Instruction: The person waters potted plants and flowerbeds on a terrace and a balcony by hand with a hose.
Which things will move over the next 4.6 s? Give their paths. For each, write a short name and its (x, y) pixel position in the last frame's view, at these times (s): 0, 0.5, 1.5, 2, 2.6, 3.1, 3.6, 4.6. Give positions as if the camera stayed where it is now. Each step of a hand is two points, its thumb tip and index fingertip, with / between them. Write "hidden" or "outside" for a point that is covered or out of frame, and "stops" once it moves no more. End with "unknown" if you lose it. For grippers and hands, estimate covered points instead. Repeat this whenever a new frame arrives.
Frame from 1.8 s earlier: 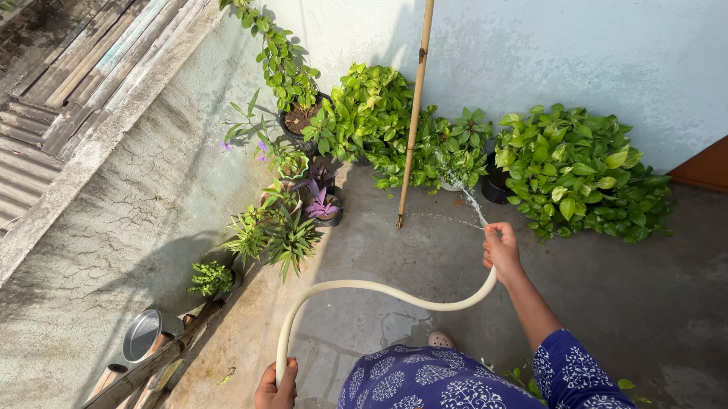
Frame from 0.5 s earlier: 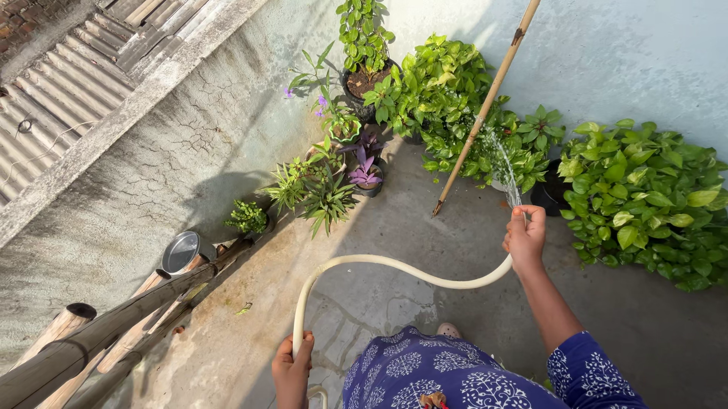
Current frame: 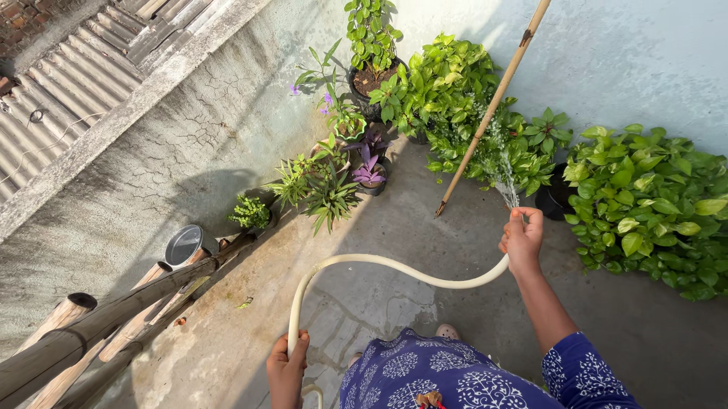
cream garden hose: (387, 262) (392, 260) (389, 258) (382, 262) (380, 264) (367, 289) (355, 296) (354, 295)
left hand: (305, 335)/(308, 334) (308, 328)/(311, 329) (303, 333)/(305, 334) (295, 332)/(299, 333) (293, 331)/(297, 329) (289, 342)/(291, 337) (274, 354)/(277, 349) (263, 342)/(267, 338)
right hand: (514, 210)/(515, 213) (520, 211)/(521, 215) (514, 201)/(515, 204) (505, 202)/(507, 206) (499, 206)/(503, 209) (440, 241)/(442, 241) (419, 247)/(424, 246) (446, 255)/(451, 253)

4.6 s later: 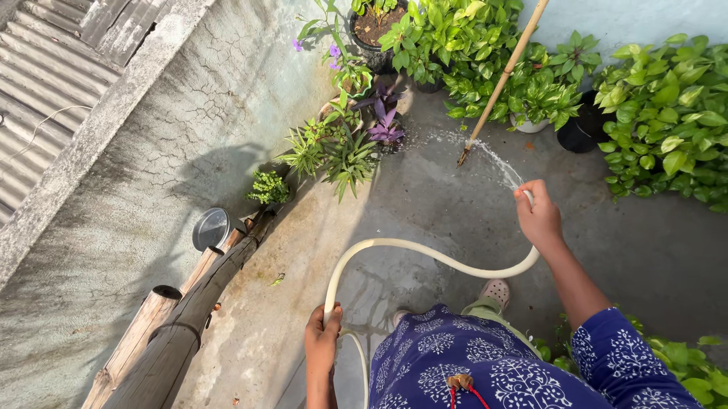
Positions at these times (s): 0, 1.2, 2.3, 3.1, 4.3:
cream garden hose: (423, 250) (626, 196) (612, 161) (543, 129) (550, 123)
left hand: (339, 310)/(338, 306) (494, 214)/(490, 215) (485, 144)/(485, 149) (429, 130)/(422, 137) (455, 184)/(454, 195)
right hand: (516, 195)/(519, 193) outside outside (665, 109)/(663, 112) (654, 52)/(653, 54)

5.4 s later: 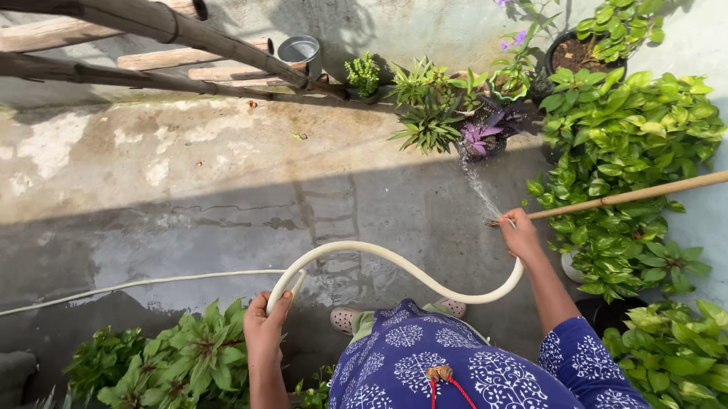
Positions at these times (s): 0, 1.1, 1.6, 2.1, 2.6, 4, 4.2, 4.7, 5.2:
cream garden hose: (396, 259) (217, 273) (162, 241) (58, 266) (38, 253) outside outside outside outside
left hand: (287, 294)/(285, 300) (194, 408)/outside (164, 345)/(174, 345) (76, 372)/(88, 365) (11, 368)/(25, 361) outside outside outside outside
right hand: (504, 219)/(506, 219) (238, 137)/(241, 133) (167, 119)/(171, 116) (44, 153)/(48, 150) (68, 131)/(69, 128) outside outside outside outside

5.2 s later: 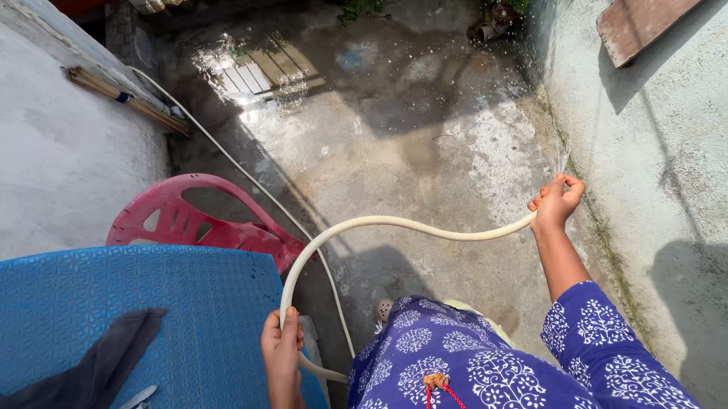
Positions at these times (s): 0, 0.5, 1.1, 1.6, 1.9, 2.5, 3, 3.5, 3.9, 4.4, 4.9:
cream garden hose: (392, 220) (377, 132) (318, 65) (248, 3) outside outside outside outside outside outside outside
left hand: (291, 310)/(298, 317) (284, 190)/(289, 198) (256, 116)/(260, 126) (182, 44)/(188, 53) outside/(191, 9) outside outside outside outside outside outside
right hand: (557, 175)/(560, 178) (523, 93)/(525, 97) (381, 8)/(384, 7) outside outside outside outside outside outside outside outside

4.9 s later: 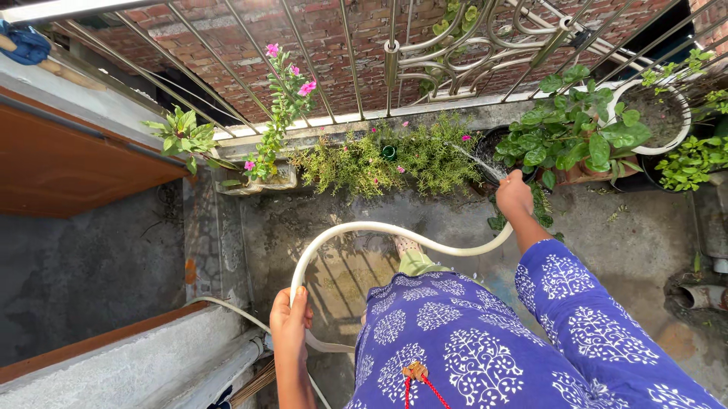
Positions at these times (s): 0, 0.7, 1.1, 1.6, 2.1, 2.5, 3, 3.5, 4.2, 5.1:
cream garden hose: (400, 232) (395, 241) (379, 253) (384, 256) (366, 257) (385, 254) (373, 258) (372, 264) (389, 253) (393, 256)
left hand: (300, 290)/(305, 293) (297, 308)/(302, 311) (290, 324)/(297, 328) (297, 333)/(302, 336) (281, 344)/(288, 345) (301, 337)/(305, 337) (295, 333)/(300, 335) (295, 337)/(300, 339) (306, 328)/(310, 330) (306, 334)/(310, 335)
right hand: (500, 182)/(507, 181) (498, 194)/(507, 194) (458, 199)/(463, 199) (494, 191)/(503, 189) (445, 184)/(452, 182) (498, 193)/(506, 190) (434, 192)/(437, 190) (431, 196)/(433, 191) (498, 192)/(503, 193) (499, 193)/(507, 191)

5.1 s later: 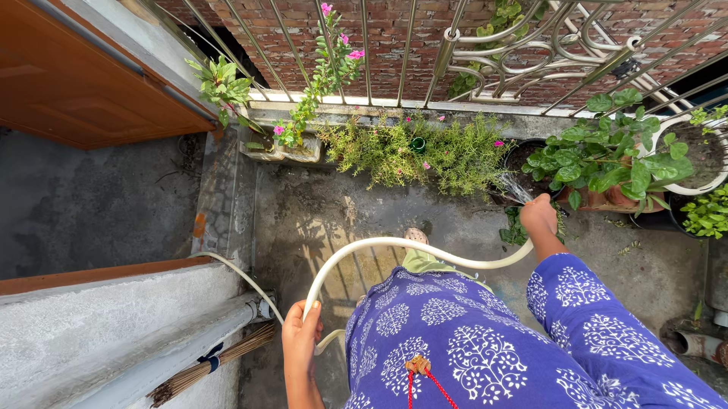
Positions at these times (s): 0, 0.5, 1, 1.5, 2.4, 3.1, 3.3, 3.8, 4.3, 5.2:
cream garden hose: (412, 244) (395, 245) (408, 235) (418, 206) (382, 200) (366, 200) (353, 219) (381, 220) (394, 226) (400, 196)
left hand: (316, 303)/(320, 305) (306, 303)/(309, 306) (318, 291)/(321, 294) (347, 266)/(348, 269) (324, 275)/(325, 276) (263, 224)/(258, 221) (250, 217)/(249, 214) (280, 211)/(279, 207) (292, 204)/(293, 197) (308, 219)/(302, 213)
right hand: (526, 203)/(534, 203) (482, 194)/(488, 193) (510, 188)/(517, 188) (520, 164)/(529, 159) (452, 134)/(459, 133) (443, 177)/(446, 179) (426, 190)/(429, 191) (513, 224)/(515, 230) (485, 218)/(489, 222) (470, 162)/(474, 163)

